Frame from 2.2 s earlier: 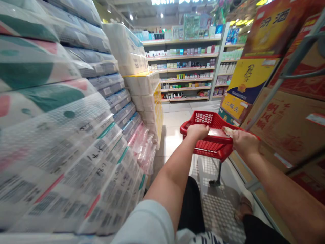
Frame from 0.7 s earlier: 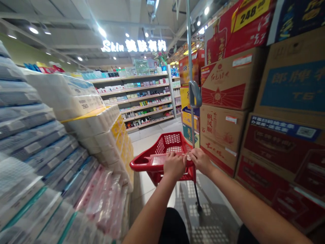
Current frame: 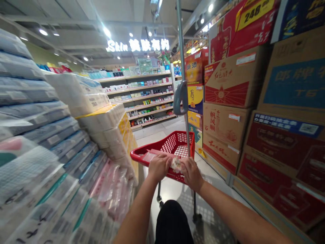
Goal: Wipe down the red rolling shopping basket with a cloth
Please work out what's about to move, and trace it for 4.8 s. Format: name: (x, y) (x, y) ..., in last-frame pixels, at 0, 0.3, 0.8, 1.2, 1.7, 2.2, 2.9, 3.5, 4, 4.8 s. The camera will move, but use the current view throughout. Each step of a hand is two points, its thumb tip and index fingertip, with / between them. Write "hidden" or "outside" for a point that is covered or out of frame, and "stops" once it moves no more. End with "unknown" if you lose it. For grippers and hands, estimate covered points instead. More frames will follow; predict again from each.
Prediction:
red rolling shopping basket: (170, 156) (172, 149) (167, 152) (168, 153) (173, 150) (172, 148) (179, 152) (195, 154) (199, 159) (209, 171)
off-white cloth: (176, 165) (175, 167) (174, 164) (171, 167) (178, 170) (175, 167) (171, 164) (182, 164) (187, 169) (199, 179)
left hand: (170, 158)/(171, 161) (170, 153)/(173, 148) (169, 152)/(166, 158) (165, 154)/(163, 160) (175, 168)/(175, 159) (167, 155)/(164, 161) (156, 160)/(154, 166) (168, 154)/(167, 160) (170, 161)/(169, 167) (179, 171)/(176, 176)
right hand: (183, 166)/(178, 162) (172, 165)/(167, 155) (177, 138)/(177, 141) (173, 136)/(172, 140) (178, 162)/(175, 160) unknown

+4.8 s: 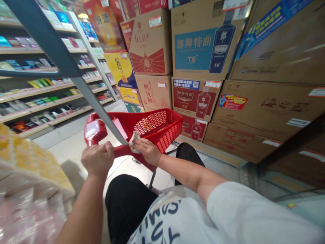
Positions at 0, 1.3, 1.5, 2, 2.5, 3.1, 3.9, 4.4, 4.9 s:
red rolling shopping basket: (142, 132) (146, 133) (147, 134) (147, 135) (147, 133) (149, 133) (149, 137) stops
off-white cloth: (134, 142) (144, 148) (152, 154) (148, 153) (152, 155) (154, 159) (150, 159) (147, 154) (153, 142)
left hand: (109, 144)/(109, 150) (111, 144)/(111, 150) (112, 144)/(111, 150) (112, 144)/(112, 150) (112, 143)/(112, 148) (113, 144)/(113, 149) (114, 145)/(116, 152) stops
right hand: (139, 148)/(131, 146) (149, 153)/(145, 151) (152, 157)/(149, 154) (151, 155)/(147, 151) (151, 157)/(148, 152) (152, 157)/(148, 153) (153, 156)/(146, 150) (150, 150)/(144, 145) (152, 138)/(148, 138)

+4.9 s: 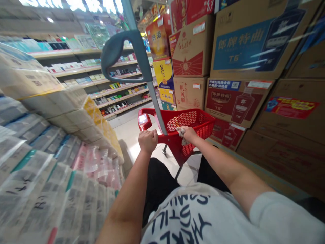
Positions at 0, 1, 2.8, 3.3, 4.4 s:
red rolling shopping basket: (180, 129) (184, 128) (191, 120) (194, 121) (199, 123)
off-white cloth: (182, 135) (176, 130) (202, 128) (199, 127) (217, 132)
left hand: (156, 131)/(156, 137) (146, 118)/(150, 124) (162, 108)/(164, 112) (168, 106)/(169, 111) (173, 107)/(174, 112)
right hand: (182, 132)/(178, 131) (180, 126)/(177, 122) (196, 128)/(198, 126) (188, 119)/(189, 119) (202, 128)/(205, 130)

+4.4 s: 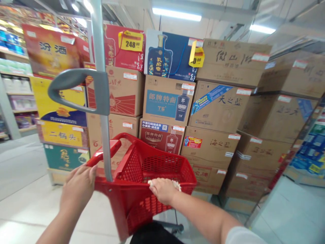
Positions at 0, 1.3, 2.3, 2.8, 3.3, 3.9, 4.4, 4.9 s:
red rolling shopping basket: (145, 180) (142, 180) (144, 184) (143, 183) (133, 189) (119, 188) (122, 188) (129, 188)
off-white cloth: (168, 184) (153, 185) (128, 187) (152, 189) (160, 192) (155, 189) (132, 194) (161, 187)
left hand: (96, 169)/(95, 176) (93, 171)/(97, 174) (93, 170)/(97, 176) (94, 171)/(98, 177) (74, 196)/(74, 186) (107, 190)/(100, 200) (109, 192)/(102, 202) (121, 193)/(112, 199)
right hand: (151, 187)/(153, 186) (140, 179)/(140, 187) (121, 192)/(123, 184) (146, 184)/(142, 185) (148, 188)/(150, 191) (151, 187)/(152, 190) (122, 194)/(124, 197) (149, 183)/(148, 186)

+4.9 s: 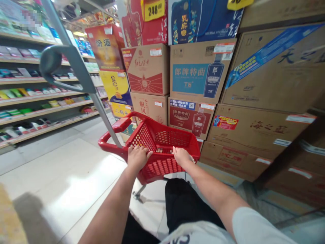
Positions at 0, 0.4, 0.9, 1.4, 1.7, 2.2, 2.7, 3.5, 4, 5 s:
red rolling shopping basket: (157, 150) (158, 148) (161, 150) (158, 151) (159, 151) (158, 153) (158, 156) (154, 161) stops
off-white cloth: (183, 156) (171, 158) (161, 152) (182, 159) (177, 161) (168, 163) (151, 165) (150, 171) (168, 162) (149, 160)
left hand: (152, 152)/(147, 154) (151, 153)/(146, 156) (153, 152)/(149, 155) (150, 153)/(147, 157) (149, 155)/(145, 157) (146, 160)/(143, 161) (148, 163)/(144, 166) (145, 168)/(144, 170) (144, 168)/(144, 172) (137, 168)/(134, 171)
right hand: (173, 151)/(173, 153) (168, 155)/(171, 157) (161, 153)/(162, 153) (179, 160)/(177, 157) (162, 157)/(163, 157) (164, 164)/(160, 161) (150, 163)/(148, 160) (145, 161)/(147, 163) (165, 154)/(166, 162) (150, 155)/(152, 158)

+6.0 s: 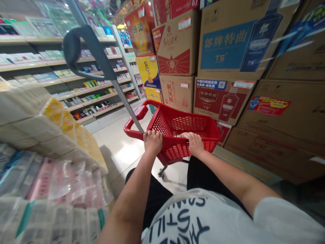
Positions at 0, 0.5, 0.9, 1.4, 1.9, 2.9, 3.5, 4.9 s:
red rolling shopping basket: (176, 133) (177, 132) (177, 133) (176, 132) (175, 132) (169, 128) (161, 129) (159, 129)
off-white cloth: (185, 136) (184, 136) (168, 135) (180, 134) (192, 138) (190, 142) (177, 154) (176, 146)
left hand: (162, 133)/(161, 136) (163, 135)/(161, 137) (164, 136)/(161, 138) (164, 134)/(162, 137) (161, 134)/(158, 136) (175, 139)/(173, 138) (167, 145)/(168, 146) unknown
right hand: (188, 140)/(184, 133) (186, 139)/(182, 137) (172, 140)/(167, 134) (182, 139)/(178, 134) (193, 140)/(190, 138) (191, 146)/(185, 140) (175, 155)/(175, 152) (177, 147)/(176, 146)

